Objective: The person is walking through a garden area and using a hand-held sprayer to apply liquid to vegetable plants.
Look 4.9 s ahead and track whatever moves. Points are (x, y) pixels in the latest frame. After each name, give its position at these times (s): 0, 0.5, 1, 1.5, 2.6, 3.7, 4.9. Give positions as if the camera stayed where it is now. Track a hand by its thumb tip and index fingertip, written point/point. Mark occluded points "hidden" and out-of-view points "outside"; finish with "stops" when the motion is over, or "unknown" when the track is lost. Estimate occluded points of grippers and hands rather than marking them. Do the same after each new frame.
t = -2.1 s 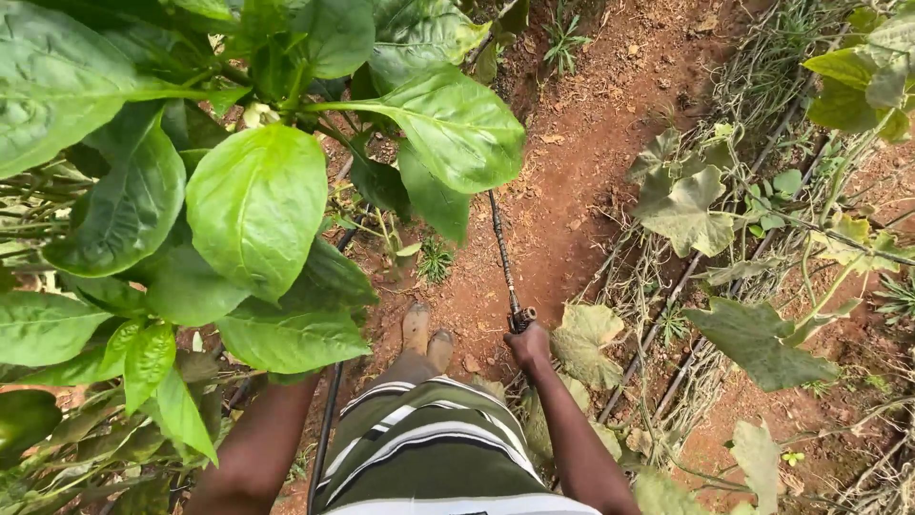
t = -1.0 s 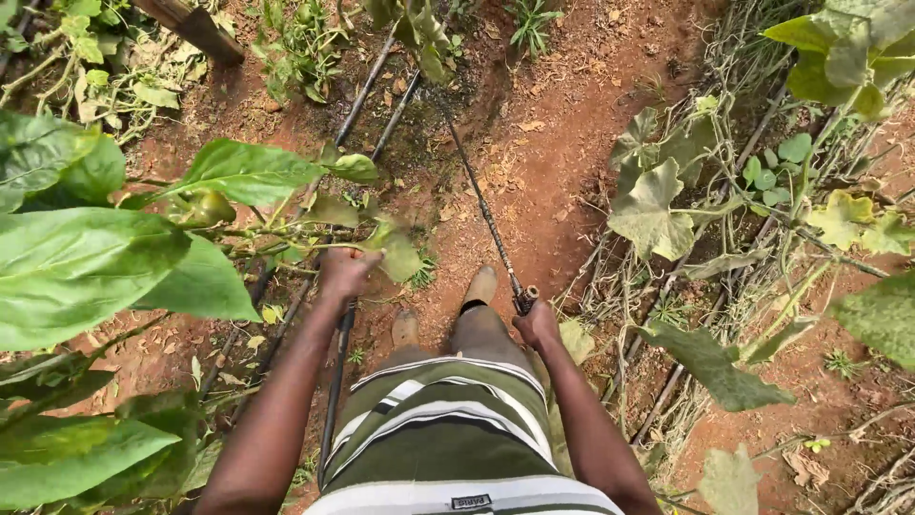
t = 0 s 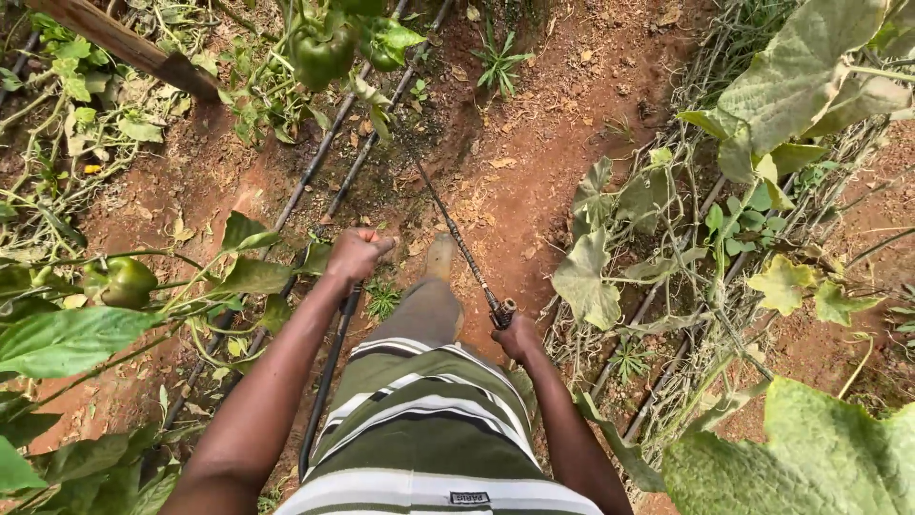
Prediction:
black spray wand: (453, 229) (470, 171) (489, 157) (490, 147) (509, 129) (550, 110) (547, 117)
black sprayer pump lever: (330, 365) (348, 276) (304, 275) (384, 306) (433, 275) (403, 250) (430, 235)
left hand: (392, 242)/(382, 256) (416, 186)/(398, 190) (348, 194)/(323, 198) (402, 197)/(397, 210) (475, 176)/(454, 181) (459, 176)/(427, 178) (487, 141)/(484, 147)
right hand: (488, 340)/(504, 334) (498, 263)/(511, 269) (518, 241)/(536, 240) (531, 244)/(546, 243) (571, 233)/(580, 234) (580, 219)/(587, 224) (574, 232)/(584, 245)

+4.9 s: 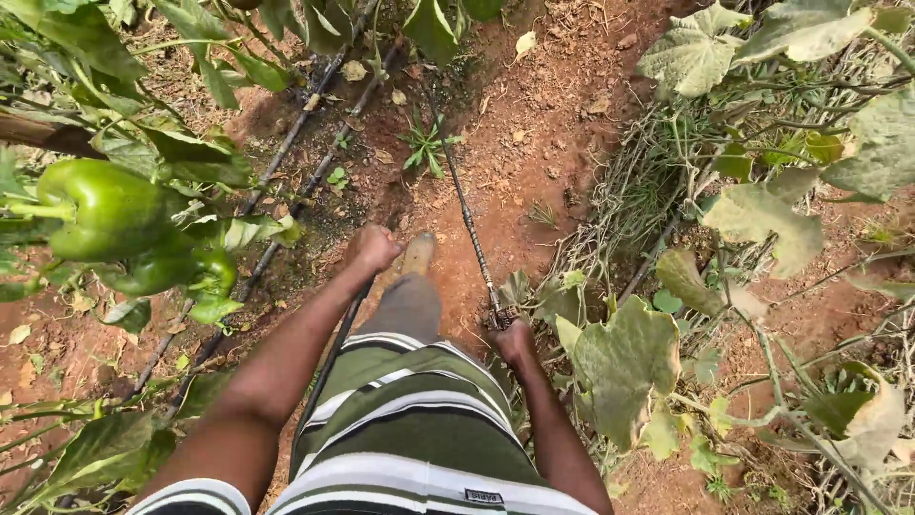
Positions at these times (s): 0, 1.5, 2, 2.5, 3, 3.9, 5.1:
black spray wand: (467, 217) (539, 83) (506, 88) (505, 90) (506, 85) (495, 103) (534, 74)
black sprayer pump lever: (333, 355) (374, 167) (415, 215) (447, 213) (409, 262) (340, 277) (446, 128)
left hand: (399, 253)/(396, 258) (410, 94)/(382, 105) (445, 120)/(436, 133) (463, 115)/(452, 128) (402, 156)/(397, 176) (353, 189)/(333, 214) (506, 37)/(486, 48)
right hand: (490, 336)/(499, 349) (553, 185)/(561, 191) (555, 191)/(567, 194) (559, 186)/(571, 194) (554, 182)/(562, 187) (543, 211)/(558, 201) (558, 169)/(565, 187)

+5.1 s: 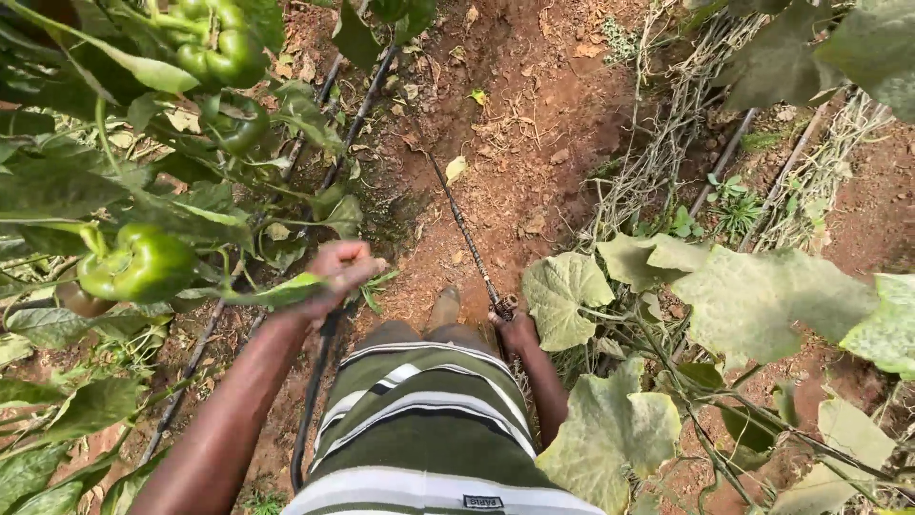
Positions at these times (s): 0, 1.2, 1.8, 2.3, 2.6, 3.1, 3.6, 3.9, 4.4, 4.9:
black spray wand: (459, 216) (467, 173) (489, 152) (501, 136) (513, 117) (509, 116) (511, 70) (508, 57) (507, 64) (504, 79)
black sprayer pump lever: (313, 389) (326, 301) (339, 272) (400, 152) (429, 230) (421, 240) (443, 116) (419, 212) (442, 119) (453, 104)
left hand: (381, 267)/(361, 281) (399, 182)/(397, 189) (394, 163)/(398, 168) (460, 62)/(444, 104) (473, 102)/(462, 114) (459, 118)/(457, 125) (490, 22)/(462, 42) (443, 96)/(443, 100) (489, 26)/(464, 41) (509, 3)/(488, 22)
right hand: (485, 316)/(498, 325) (485, 298)/(503, 293) (530, 262)/(553, 259) (587, 228)/(595, 235) (606, 202)/(612, 210) (617, 176)/(619, 187) (576, 154)/(587, 163) (561, 142)/(577, 158) (559, 155)/(574, 175) (557, 165)/(572, 182)

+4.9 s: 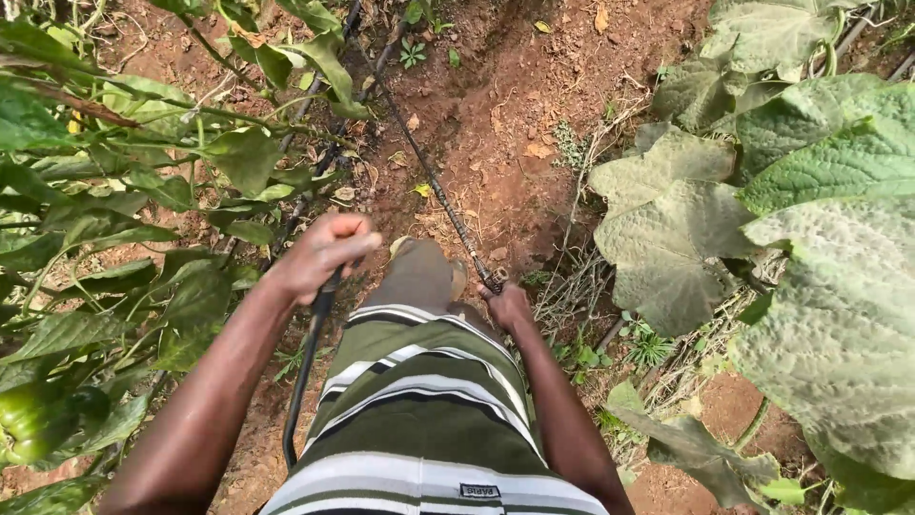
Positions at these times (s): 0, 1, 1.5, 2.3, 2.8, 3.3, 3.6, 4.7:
black spray wand: (440, 196) (467, 171) (506, 137) (506, 137) (517, 138) (513, 132) (518, 139) (584, 11)
black sprayer pump lever: (306, 365) (349, 275) (319, 230) (350, 246) (377, 253) (362, 257) (361, 255) (392, 155)
left hand: (383, 245)/(361, 261) (430, 157)/(423, 163) (405, 125)/(386, 137) (422, 140)/(408, 155) (437, 141)/(430, 144) (437, 141)/(419, 145) (419, 147)/(419, 146) (454, 37)/(439, 47)
right hand: (479, 290)/(496, 300) (526, 274)/(541, 276) (528, 257)/(548, 270) (543, 261)/(551, 263) (546, 259)/(558, 265) (545, 265)/(558, 270) (551, 261)/(558, 263) (586, 132)/(593, 148)

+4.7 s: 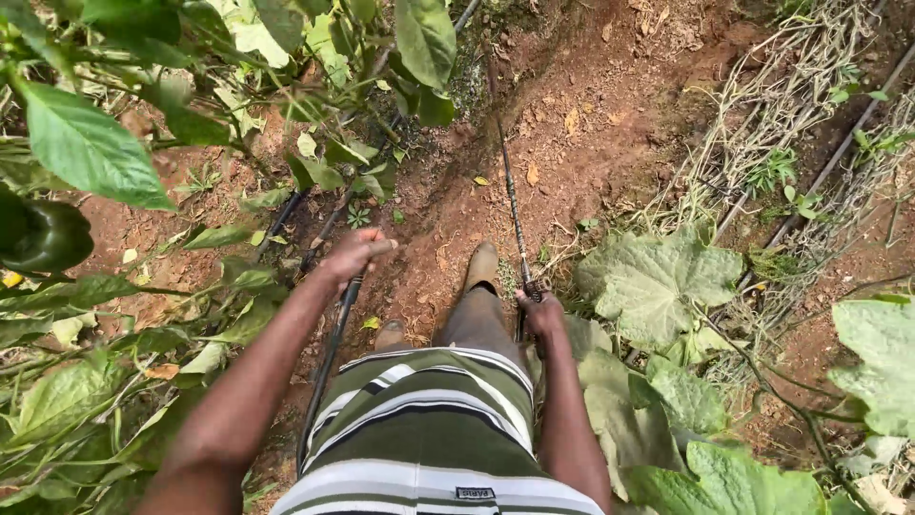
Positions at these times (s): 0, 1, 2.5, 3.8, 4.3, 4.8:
black spray wand: (512, 192) (545, 158) (537, 154) (486, 181) (495, 187) (503, 185)
black sprayer pump lever: (327, 360) (395, 372) (384, 313) (446, 293) (402, 309) (402, 295)
left hand: (387, 248)/(374, 256) (432, 274)/(419, 297) (429, 198)/(421, 200) (500, 202)/(480, 219) (452, 195)/(447, 195) (464, 182)/(454, 186)
right hand: (518, 295)/(527, 305) (556, 286)/(565, 287) (555, 257)/(564, 269) (544, 286)/(552, 287) (553, 294)/(558, 294) (560, 297)/(567, 294)

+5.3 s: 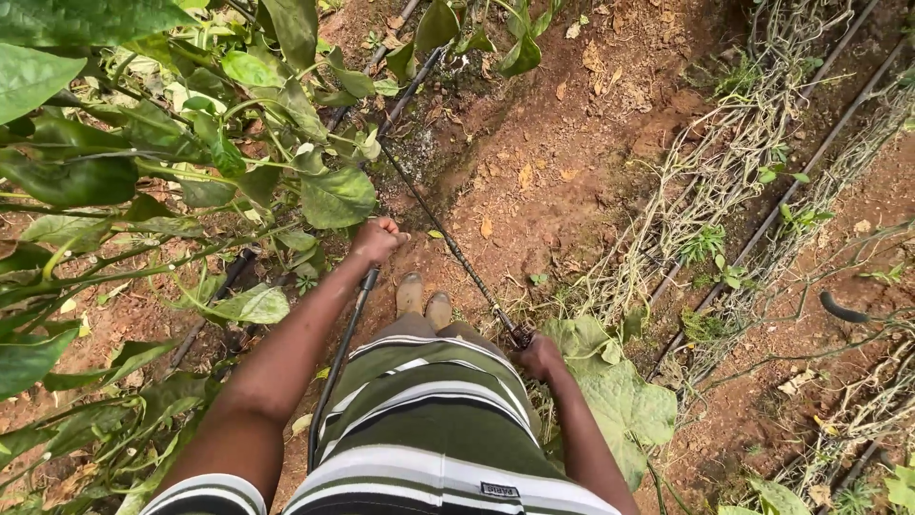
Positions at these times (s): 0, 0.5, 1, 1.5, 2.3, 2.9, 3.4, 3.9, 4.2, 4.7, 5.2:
black spray wand: (452, 243) (482, 233) (565, 137) (552, 96) (538, 95) (545, 82) (562, 57) (570, 61) (579, 54) (577, 77) (604, 55)
black sprayer pump lever: (342, 353) (336, 330) (450, 247) (465, 214) (457, 180) (463, 138) (457, 148) (497, 129) (505, 132) (581, 52) (524, 128)
left hand: (409, 237)/(399, 240) (406, 223)/(399, 226) (507, 155)/(482, 168) (530, 105)/(518, 113) (523, 76)/(525, 81) (538, 35)/(530, 39) (535, 42)/(522, 47) (563, 28)/(551, 22) (566, 35)/(555, 29) outside (564, 53)/(568, 54)
right hand: (508, 364)/(516, 356) (527, 352)/(536, 350) (583, 256)/(588, 265) (582, 212)/(598, 211) (599, 201)/(604, 203) (614, 187)/(614, 192) (624, 169)/(626, 176) (635, 162)/(640, 154) (643, 156)/(649, 153) (633, 165)/(642, 153) (648, 156)/(654, 153)

